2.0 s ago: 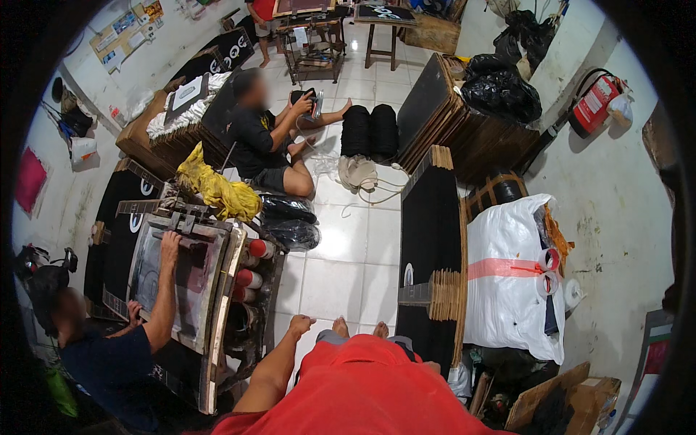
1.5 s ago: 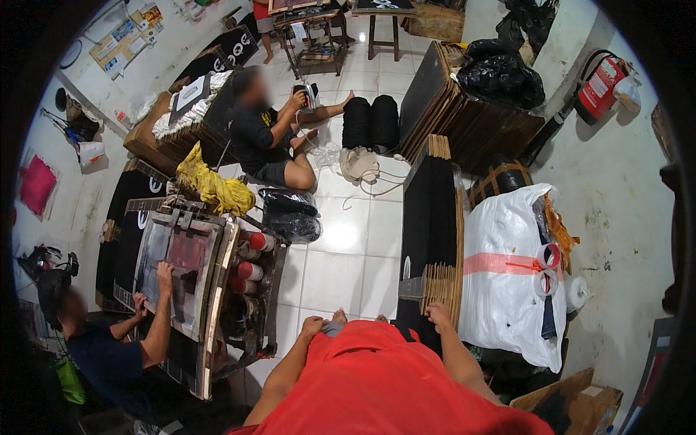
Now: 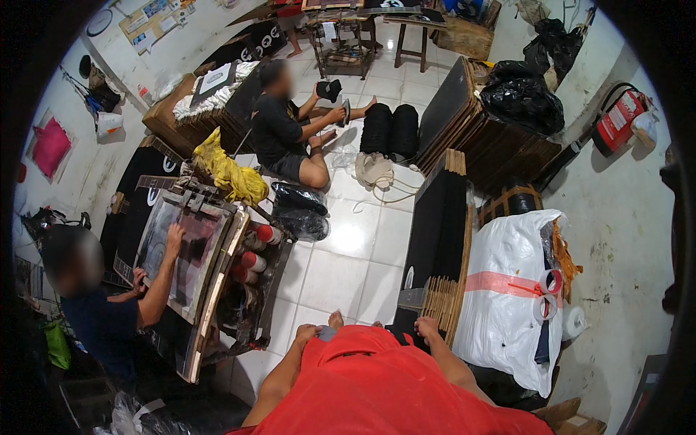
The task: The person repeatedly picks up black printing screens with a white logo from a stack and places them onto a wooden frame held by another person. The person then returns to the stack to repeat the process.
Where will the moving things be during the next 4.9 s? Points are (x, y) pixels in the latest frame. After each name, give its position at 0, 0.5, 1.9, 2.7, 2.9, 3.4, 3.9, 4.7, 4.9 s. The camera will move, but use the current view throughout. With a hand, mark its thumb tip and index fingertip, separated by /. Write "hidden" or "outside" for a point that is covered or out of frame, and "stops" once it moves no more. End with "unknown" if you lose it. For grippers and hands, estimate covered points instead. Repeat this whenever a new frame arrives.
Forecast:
board with black printed shirt: (174, 335) (174, 335) (174, 335) (174, 335) (176, 290) (177, 280) (171, 282) (173, 284) (165, 280)
left hand: (321, 327)/(319, 329) (322, 328)/(319, 329) (296, 336)/(294, 337) (267, 317)/(269, 319) (202, 308)/(210, 308) (196, 313)/(217, 325) (197, 306)/(215, 317) (206, 315)/(211, 315) (193, 307)/(199, 308)
right hand: (417, 324)/(416, 321) (418, 330)/(417, 332) (415, 336)/(413, 336) (417, 345)/(415, 344) (420, 340)/(419, 338) (326, 297)/(328, 294) (280, 291)/(280, 288) (220, 281)/(224, 276) (209, 265)/(215, 263)

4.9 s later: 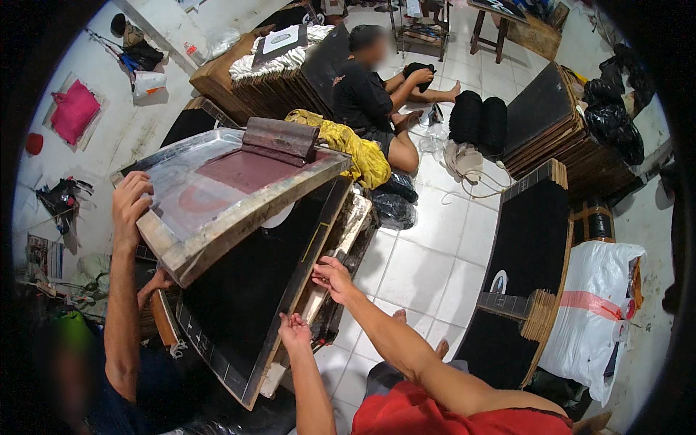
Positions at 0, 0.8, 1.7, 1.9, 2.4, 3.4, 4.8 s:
board with black printed shirt: (248, 285) (513, 414) (605, 349) (592, 379) (505, 319) (526, 236) (520, 239)
left hand: (280, 313)/(287, 314) (421, 362)/(419, 356) (654, 263)/(643, 229) (598, 365)/(611, 338) (488, 313)/(499, 289) (388, 335)/(384, 335) (403, 318)/(401, 320)
right hand: (316, 265)/(320, 262) (518, 388)/(522, 380) outside outside/(598, 433) (514, 333)/(523, 325) (532, 246)/(536, 246) (513, 283)/(522, 278)

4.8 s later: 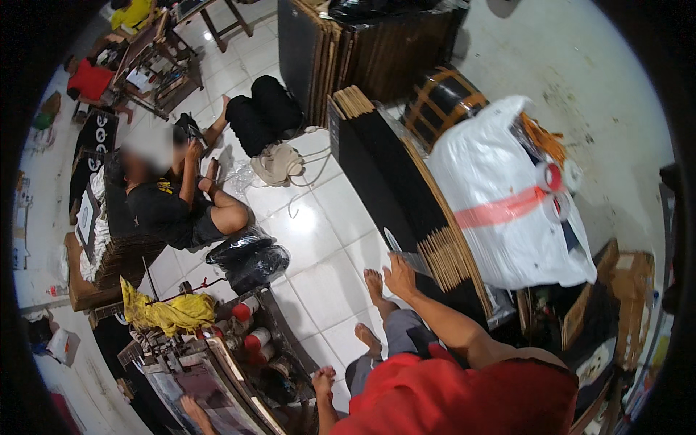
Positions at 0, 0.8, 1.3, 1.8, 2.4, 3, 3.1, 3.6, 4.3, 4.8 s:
board with black printed shirt: outside outside outside outside outside outside outside (239, 434) outside outside
left hand: (329, 367)/(330, 369) (335, 385)/(336, 386) (363, 376)/(363, 375) (372, 394)/(371, 393) (356, 391)/(356, 392) (351, 390)/(352, 390) (329, 394)/(333, 396) (256, 427)/(266, 416) (281, 427)/(287, 424) outside
right hand: (386, 269)/(392, 254) (440, 342)/(442, 342) (468, 332)/(466, 335) (453, 320)/(452, 318) (459, 334)/(459, 336) (449, 323)/(448, 323) (453, 324)/(452, 322) (439, 329)/(442, 332) (257, 412)/(253, 408) (417, 430)/(411, 423)

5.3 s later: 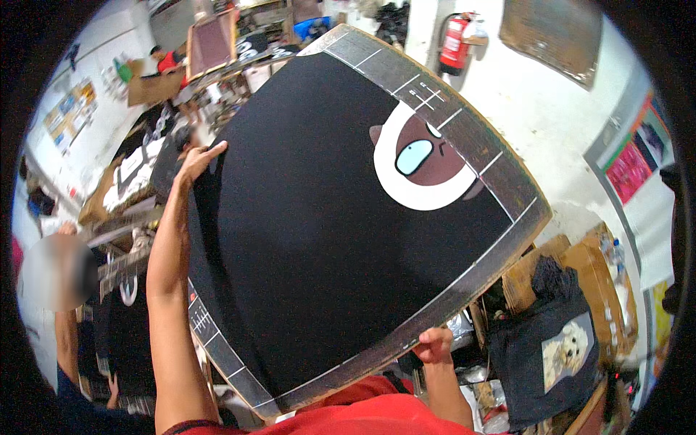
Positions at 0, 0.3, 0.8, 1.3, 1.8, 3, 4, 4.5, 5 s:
board with black printed shirt: (348, 228) (365, 253) (341, 322) (338, 293) (366, 300) (382, 304) stops
left hand: (223, 146)/(213, 150) (255, 117)/(230, 130) (338, 314)/(324, 290) (316, 312)/(312, 296) (275, 399)/(266, 397) (276, 389)/(272, 390) (279, 387)/(276, 388) (270, 369)/(270, 370) (271, 335)/(269, 337)
right hand: (425, 337)/(422, 316) (401, 358)/(400, 353) (358, 359)/(367, 343) (352, 319)/(353, 316) (376, 320)/(377, 319) (396, 318)/(397, 318) (396, 320)/(399, 314) (378, 357)/(383, 353) (374, 409)/(376, 411)

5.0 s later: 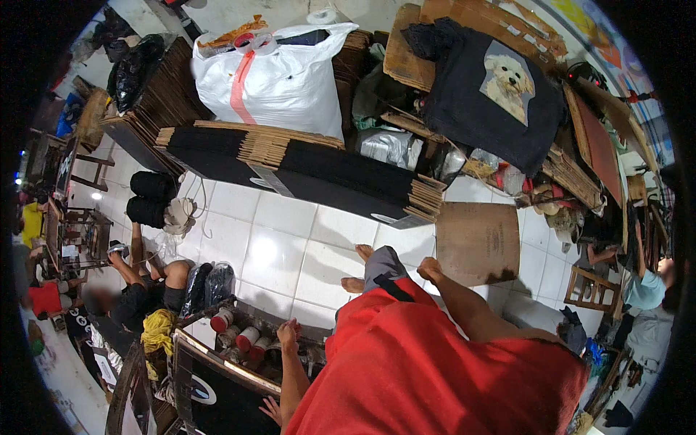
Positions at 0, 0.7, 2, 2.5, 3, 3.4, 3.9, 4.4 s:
left hand: (293, 318)/(294, 320) (323, 319)/(325, 321) (312, 297)/(316, 301) (314, 297)/(319, 301) (311, 292)/(316, 295) (320, 296)/(326, 299) (316, 294)/(320, 296) (316, 296)/(319, 299)
right hand: (420, 269)/(423, 268) (376, 201)/(375, 204) (327, 187)/(327, 187) (340, 194)/(343, 196) (336, 191)/(336, 192) stops

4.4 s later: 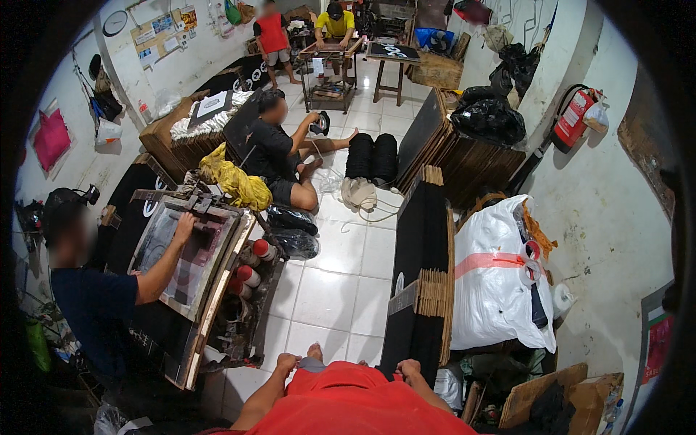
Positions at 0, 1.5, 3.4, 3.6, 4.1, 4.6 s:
board with black printed shirt: (169, 332) (169, 332) (173, 273) (182, 271) (279, 330) (417, 289)
left hand: (301, 358)/(299, 361) (256, 328)/(258, 331) (205, 311)/(210, 312) (222, 320)/(228, 323) (217, 301)/(220, 304) (324, 157)/(314, 151)
right hand: (400, 365)/(398, 366) (404, 364)/(402, 365) (215, 273)/(216, 272) (235, 286)/(236, 283) (352, 356)/(354, 344) (448, 403)/(455, 387)

